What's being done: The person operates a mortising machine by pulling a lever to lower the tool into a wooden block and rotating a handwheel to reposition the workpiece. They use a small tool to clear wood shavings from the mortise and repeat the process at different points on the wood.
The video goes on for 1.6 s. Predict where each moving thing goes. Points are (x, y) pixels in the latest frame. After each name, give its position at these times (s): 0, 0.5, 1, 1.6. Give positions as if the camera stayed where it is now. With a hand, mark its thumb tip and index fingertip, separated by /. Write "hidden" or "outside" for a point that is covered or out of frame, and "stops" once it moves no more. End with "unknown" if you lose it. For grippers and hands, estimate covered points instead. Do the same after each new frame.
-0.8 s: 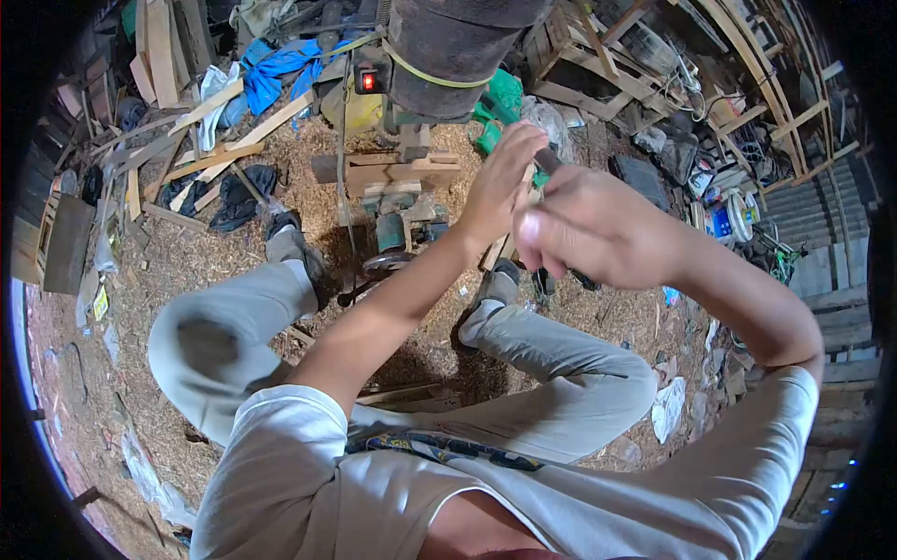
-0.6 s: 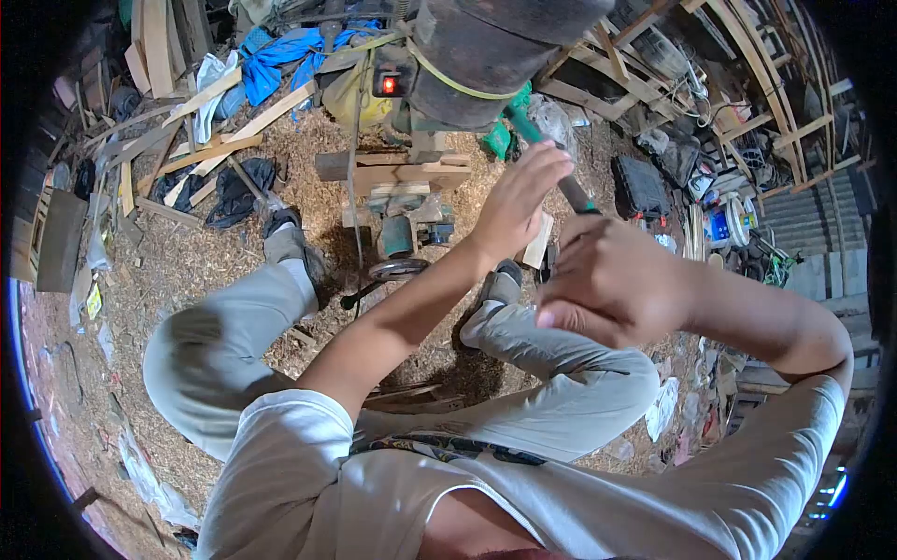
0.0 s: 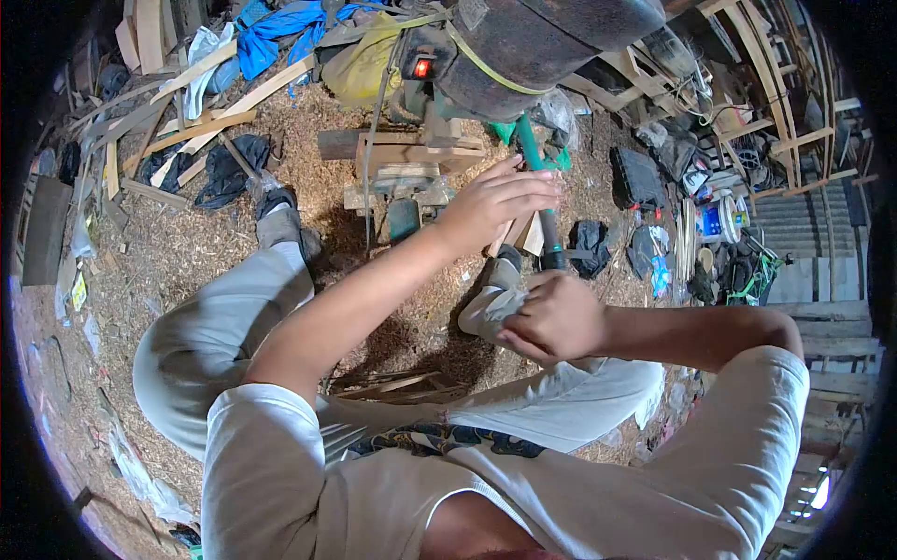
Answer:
green machine lever with black grip: (547, 217) (504, 226) (628, 219) (660, 11)
left hand: (519, 206)/(551, 205) (476, 226)/(513, 216) (548, 199)/(612, 182) (465, 319)/(475, 283)
right hand: (504, 337)/(528, 329) (456, 317)/(481, 310) (662, 316)/(627, 320) (612, 72)/(639, 36)

